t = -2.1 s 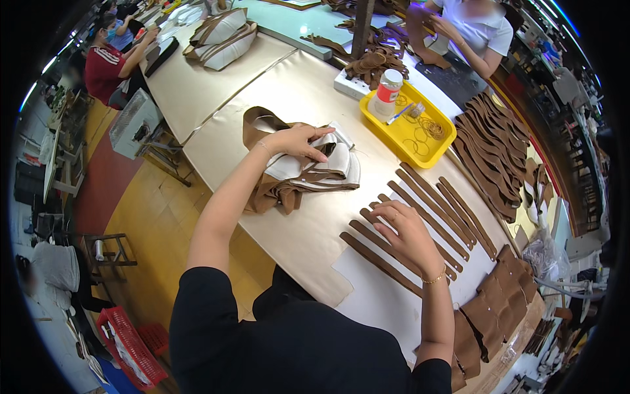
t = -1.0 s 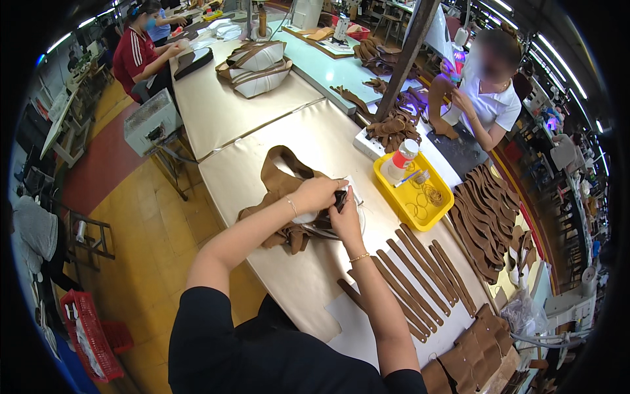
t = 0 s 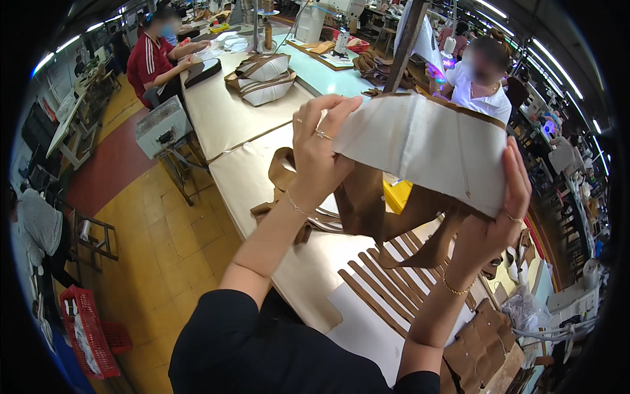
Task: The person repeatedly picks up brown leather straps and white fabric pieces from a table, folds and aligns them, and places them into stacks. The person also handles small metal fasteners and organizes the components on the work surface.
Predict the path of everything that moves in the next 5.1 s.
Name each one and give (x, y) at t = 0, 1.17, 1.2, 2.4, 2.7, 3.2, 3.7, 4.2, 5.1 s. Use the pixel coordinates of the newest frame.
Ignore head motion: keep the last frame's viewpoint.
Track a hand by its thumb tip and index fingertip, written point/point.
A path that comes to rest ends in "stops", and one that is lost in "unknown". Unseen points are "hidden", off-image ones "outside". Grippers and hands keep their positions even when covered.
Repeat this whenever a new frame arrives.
brown leather panel with white lining: (418, 158) (410, 379) (413, 382) (489, 336) stops
brown leather panel with white lining: hidden (321, 197) (321, 197) (321, 197) (321, 197) (318, 195) (301, 155) (353, 177) (455, 276)
left hand: (355, 136)/(359, 100) (394, 331)/(394, 317) (399, 334)/(400, 324) (432, 284)/(452, 269) (334, 217)/(344, 200) (336, 217)/(355, 207) (305, 142)/(326, 120) (416, 199)/(412, 125) (381, 293)/(385, 276)
right hand: (489, 178)/(507, 143) outside outside (503, 361)/(517, 356) (513, 315)/(523, 309) (462, 268)/(467, 258) (348, 240)/(368, 202) (335, 251)/(413, 152) (511, 253)/(520, 246)

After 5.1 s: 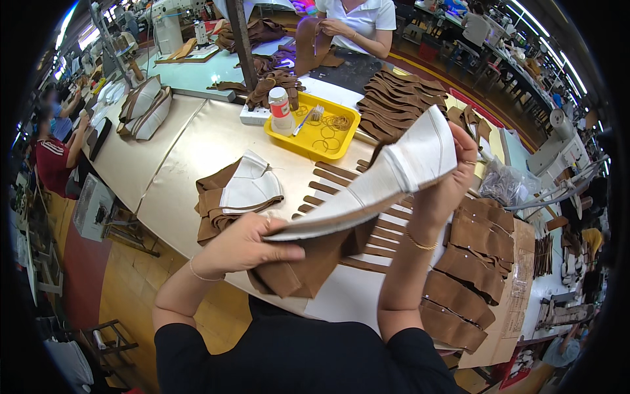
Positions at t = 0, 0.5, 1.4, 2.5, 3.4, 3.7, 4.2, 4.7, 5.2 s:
brown leather panel with white lining: (364, 202) (357, 279) (467, 256) (474, 255) stops
brown leather panel with white lining: (244, 187) (244, 187) (244, 187) (242, 185) (112, 164) (159, 92) (379, 235) (441, 298) (459, 276)
left hand: (299, 257)/(301, 235) (266, 261)/(252, 254) (453, 244)/(446, 235) (263, 196)/(271, 175) (93, 156)/(72, 127) (87, 122)/(70, 116) (286, 187)/(288, 179) (399, 262)/(380, 257) (425, 259)/(427, 240)
right hand: (436, 139)/(445, 126) (454, 304)/(449, 289) (501, 269)/(506, 268) (437, 204)/(440, 196) (141, 250)/(156, 126) (283, 101)/(290, 51) (449, 254)/(444, 239) (488, 330)/(485, 326) (489, 292)/(498, 283)

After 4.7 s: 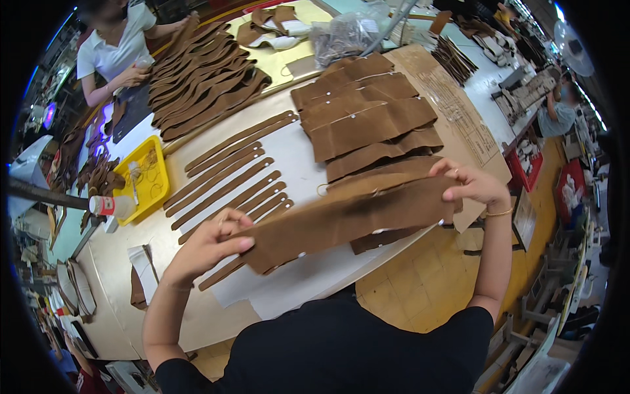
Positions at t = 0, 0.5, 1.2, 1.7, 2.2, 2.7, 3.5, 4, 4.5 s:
brown leather panel with white lining: (349, 217) (383, 149) (363, 165) stops
brown leather panel with white lining: (143, 274) (143, 274) (148, 294) (88, 294) (79, 233) (326, 179) (398, 198) (374, 201) (374, 201)
left hand: (253, 242)/(235, 254) (312, 184)/(300, 165) (139, 254)/(129, 247) (75, 314)/(55, 307) (65, 267)/(52, 270) (233, 248)/(250, 217) (349, 214)/(339, 193) (196, 247)/(181, 237) (170, 299)/(159, 295)
right hand: (446, 197)/(442, 191) (428, 136)/(430, 121) (377, 101)/(374, 85) (141, 314)/(95, 287) (88, 206)/(70, 192) (414, 95)/(413, 70) (449, 172)/(454, 164) (302, 107)/(301, 102) (299, 117)/(299, 111)

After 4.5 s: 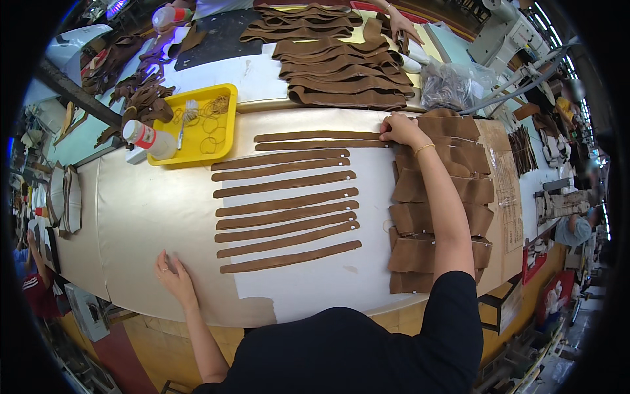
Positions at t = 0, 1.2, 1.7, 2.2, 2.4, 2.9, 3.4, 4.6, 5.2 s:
brown leather strap: (320, 135) (459, 166) stops
brown leather strap: (320, 145) (320, 145) (321, 142) (327, 141) (396, 145) (434, 198) (447, 205) stops
brown leather strap: (281, 157) (281, 157) (281, 157) (281, 157) (281, 157) (281, 157) (281, 157) (425, 127) (435, 136)
right hand: (382, 140)/(385, 134) (497, 210)/(498, 207) (386, 144)/(384, 135) (392, 136)/(395, 131) (449, 138)/(450, 135) (475, 238)/(475, 238) (430, 174)/(432, 171) (476, 117)/(473, 116) (475, 137)/(476, 134)

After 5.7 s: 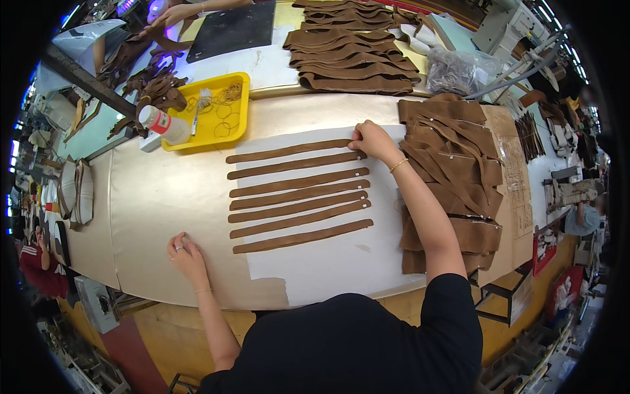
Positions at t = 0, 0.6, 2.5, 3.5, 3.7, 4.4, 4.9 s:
brown leather strap: (290, 150) (396, 148) (473, 220) stops
brown leather strap: (296, 164) (296, 164) (298, 162) (467, 149) stops
brown leather strap: (299, 182) (299, 182) (299, 182) (299, 182) (299, 182) (302, 182) (486, 70)
right hand: (352, 147)/(358, 141) (443, 152)/(443, 151) (352, 142)/(352, 139) (491, 190)/(497, 187) (481, 171)/(486, 165) (360, 167)/(362, 170) (514, 62)/(510, 62)

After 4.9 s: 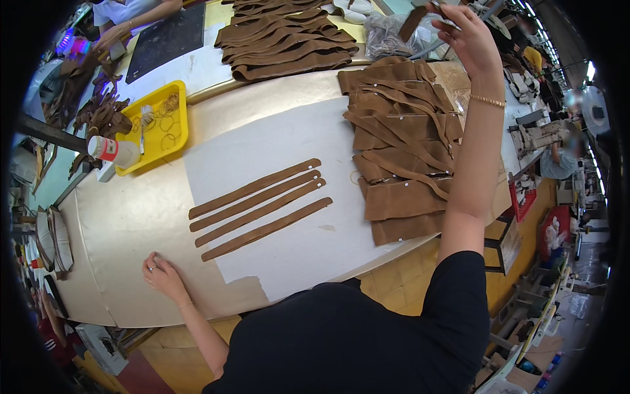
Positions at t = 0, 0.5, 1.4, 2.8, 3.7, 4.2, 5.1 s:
brown leather strap: (415, 20) (407, 108) stops
brown leather strap: (255, 187) (255, 187) (255, 177) (379, 112) stops
brown leather strap: (256, 201) (256, 201) (256, 201) (253, 201) (490, 95) (420, 153) (420, 153)
right hand: (448, 9)/(444, 10) (404, 135)/(412, 141) (305, 137)/(301, 128) (317, 174)/(318, 171) (549, 97)/(545, 83) (428, 196)/(422, 191) (317, 188)/(321, 182)

